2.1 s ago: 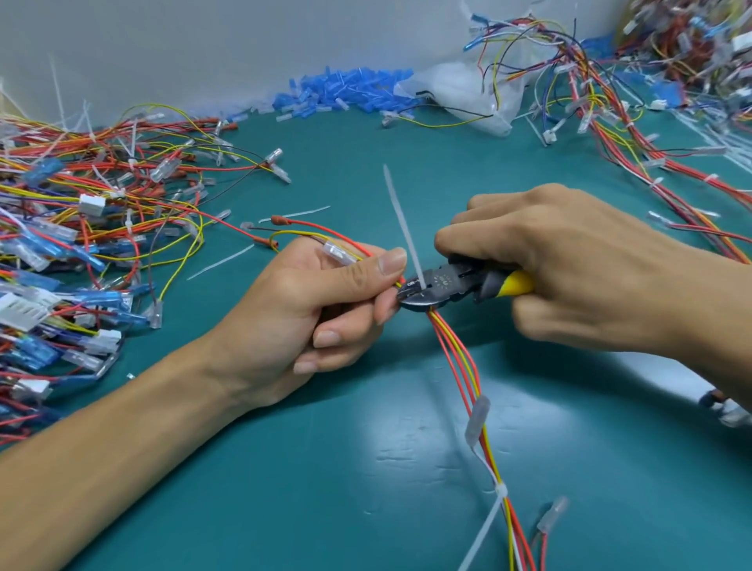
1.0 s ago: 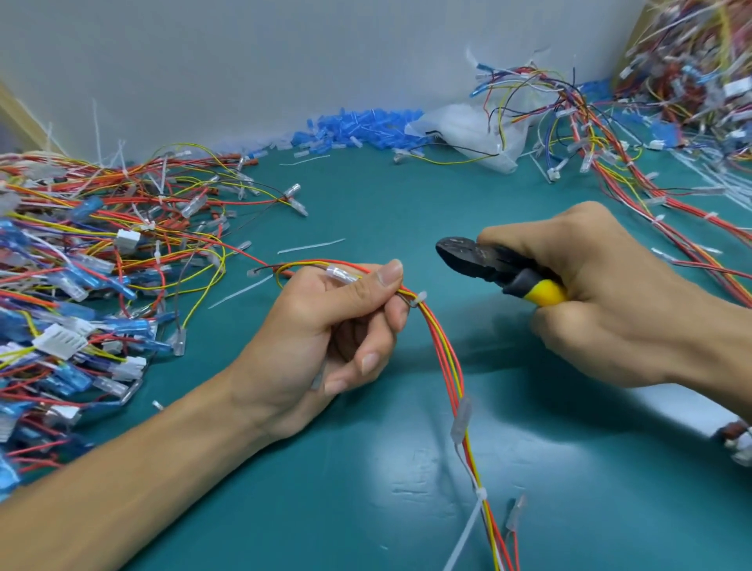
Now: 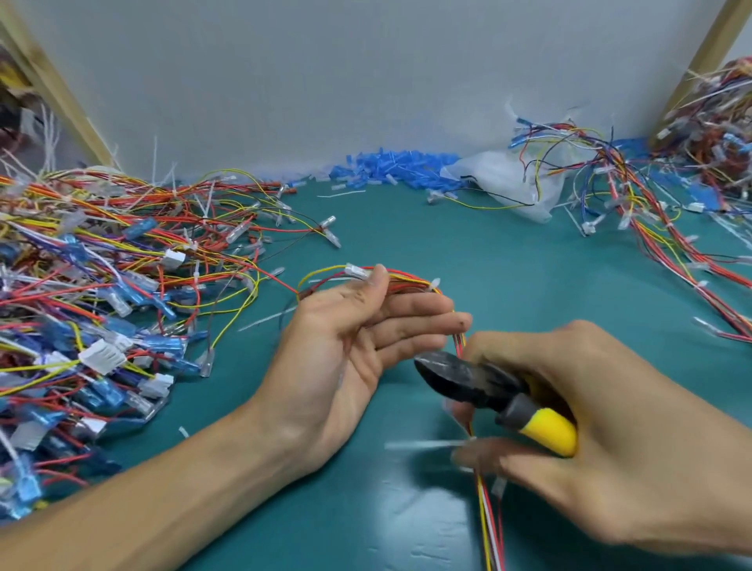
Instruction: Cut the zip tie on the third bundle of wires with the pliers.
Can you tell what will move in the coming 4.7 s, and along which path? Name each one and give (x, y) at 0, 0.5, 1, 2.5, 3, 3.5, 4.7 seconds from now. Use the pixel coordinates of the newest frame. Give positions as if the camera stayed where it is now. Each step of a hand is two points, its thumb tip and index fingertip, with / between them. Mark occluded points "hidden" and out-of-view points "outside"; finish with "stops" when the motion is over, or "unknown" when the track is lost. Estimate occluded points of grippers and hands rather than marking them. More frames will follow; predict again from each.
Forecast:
yellow and black cutting pliers: (515, 407) (597, 282) (566, 302) hidden hidden hidden (597, 283)
multicolored zip-tied wire bundle: (475, 441) (519, 347) (485, 368) hidden hidden hidden (596, 389)
left hand: (380, 266)/(434, 297) (391, 323)/(433, 247) (493, 346)/(486, 353) unknown
right hand: (402, 445)/(453, 413) (509, 315)/(537, 333) (466, 328)/(485, 335) unknown

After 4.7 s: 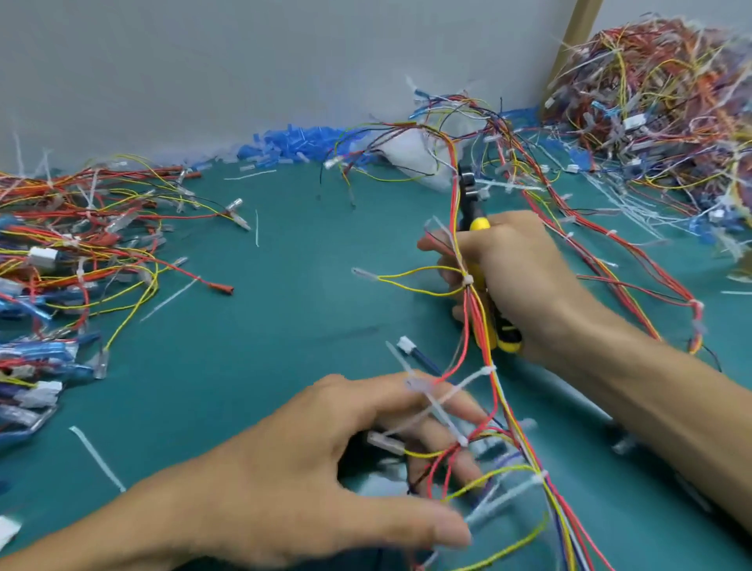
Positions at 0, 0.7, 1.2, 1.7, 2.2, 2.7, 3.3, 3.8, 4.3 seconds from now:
yellow and black cutting pliers: (479, 241) (478, 249) (468, 245) (436, 274) (419, 302) (390, 302) (387, 288) stops
multicolored zip-tied wire bundle: (484, 336) (383, 276) (296, 228) (307, 318) (332, 369) (327, 363) (321, 345) stops
left hand: (449, 500)/(480, 409) (338, 299)/(330, 289) (272, 258)/(257, 252) (288, 249)/(308, 268) (366, 318)/(349, 253) (334, 300)/(296, 261) (322, 277)/(269, 241) (311, 269)/(260, 237) (314, 273)/(264, 241)
right hand: (430, 244)/(438, 262) (425, 244)/(413, 253) (423, 259)/(415, 261) (415, 292)/(411, 293) (413, 322)/(399, 306) (345, 359)/(384, 316) (378, 318)/(351, 288) (373, 320)/(367, 298) (376, 325)/(374, 297)

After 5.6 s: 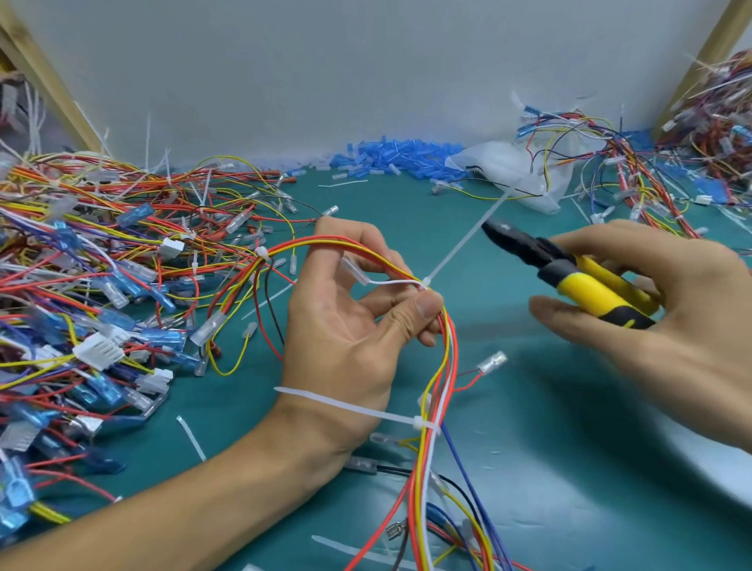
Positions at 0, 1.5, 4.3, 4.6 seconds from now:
yellow and black cutting pliers: (564, 268) (542, 300) (557, 329) (555, 327)
multicolored zip-tied wire bundle: (441, 383) (457, 396) (436, 408) (433, 404)
left hand: (433, 296)/(387, 253) (493, 323)/(456, 292) (465, 330)/(473, 344) (460, 331)/(467, 349)
right hand: (535, 306)/(538, 266) (536, 345)/(518, 298) (553, 345)/(540, 330) (561, 334)/(528, 327)

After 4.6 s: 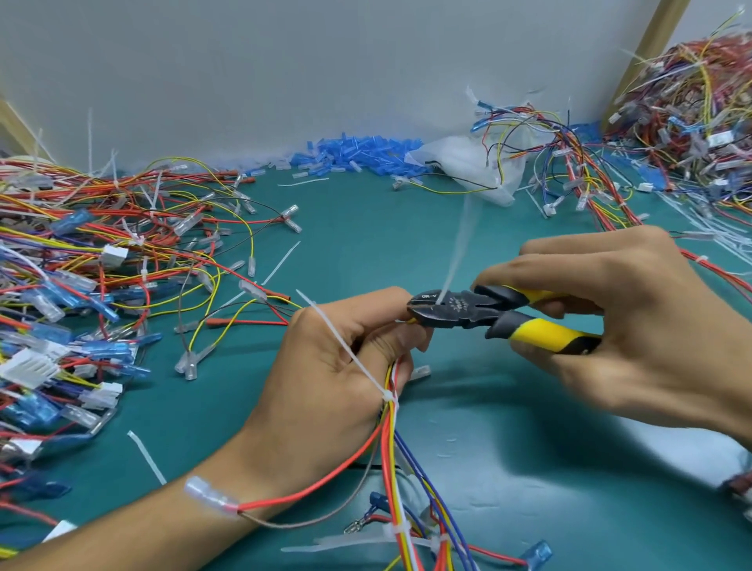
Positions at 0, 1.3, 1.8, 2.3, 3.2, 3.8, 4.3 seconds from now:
yellow and black cutting pliers: (503, 314) (505, 321) (509, 320) (507, 288) (475, 364) (483, 377) (499, 315)
multicolored zip-tied wire bundle: (389, 398) hidden hidden (368, 405) (408, 404) (420, 416) (449, 366)
right hand: (508, 321)/(479, 316) (498, 377)/(485, 348) (501, 364)/(505, 346) (497, 329)/(517, 318) (467, 397)/(463, 367) (485, 406)/(482, 377) (494, 359)/(510, 340)

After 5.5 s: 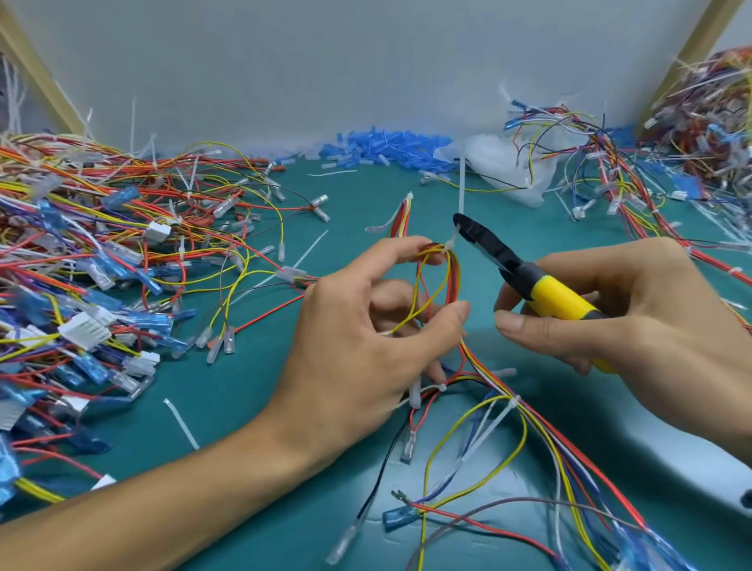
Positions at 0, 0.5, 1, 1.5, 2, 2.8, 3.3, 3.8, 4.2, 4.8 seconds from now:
yellow and black cutting pliers: (528, 279) (536, 281) (541, 302) (527, 299) (527, 301) (531, 291) (532, 296) (531, 301) (533, 308) (538, 313)
multicolored zip-tied wire bundle: (461, 341) (462, 352) (451, 372) (451, 365) (435, 355) (437, 351) (435, 354) (436, 356) (440, 364) (454, 366)
left hand: (463, 306)/(446, 253) (467, 313)/(468, 306) (459, 326)/(456, 302) (464, 324)/(446, 300) (447, 320)/(454, 307) (447, 316)/(459, 291) (446, 324)/(459, 300) (450, 326)/(462, 294) (455, 328)/(468, 296) (472, 337)/(490, 298)
right hand: (506, 326)/(500, 310) (515, 337)/(501, 303) (548, 359)/(522, 329) (517, 356)/(510, 337) (524, 347)/(524, 328) (519, 332)/(507, 290) (513, 335)/(504, 300) (522, 350)/(534, 333) (527, 358)/(532, 342) (558, 364)/(561, 345)

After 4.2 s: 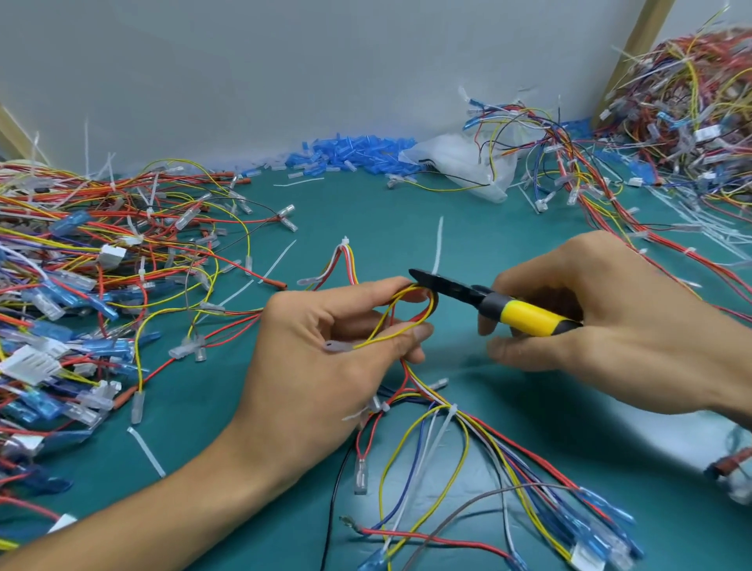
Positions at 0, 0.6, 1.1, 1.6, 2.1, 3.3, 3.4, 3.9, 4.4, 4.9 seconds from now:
yellow and black cutting pliers: (493, 304) (499, 308) (492, 301) (487, 298) (497, 296) (501, 311) (506, 308) (497, 306) (516, 258) (504, 265)
left hand: (420, 329)/(429, 297) (435, 337)/(448, 297) (429, 335)/(444, 297) (416, 329)/(434, 292) (411, 318)/(414, 288) (421, 328)/(427, 281) (422, 326)/(428, 274) (418, 323)/(430, 273) (424, 324)/(419, 295) (420, 321)/(410, 283)
right hand: (490, 353)/(496, 337) (520, 357)/(525, 337) (508, 339)/(522, 320) (515, 351)/(481, 313) (530, 345)/(501, 320) (523, 362)/(501, 338) (531, 361)/(515, 336) (506, 341)/(520, 330) (503, 302)/(520, 288) (476, 310)/(493, 288)

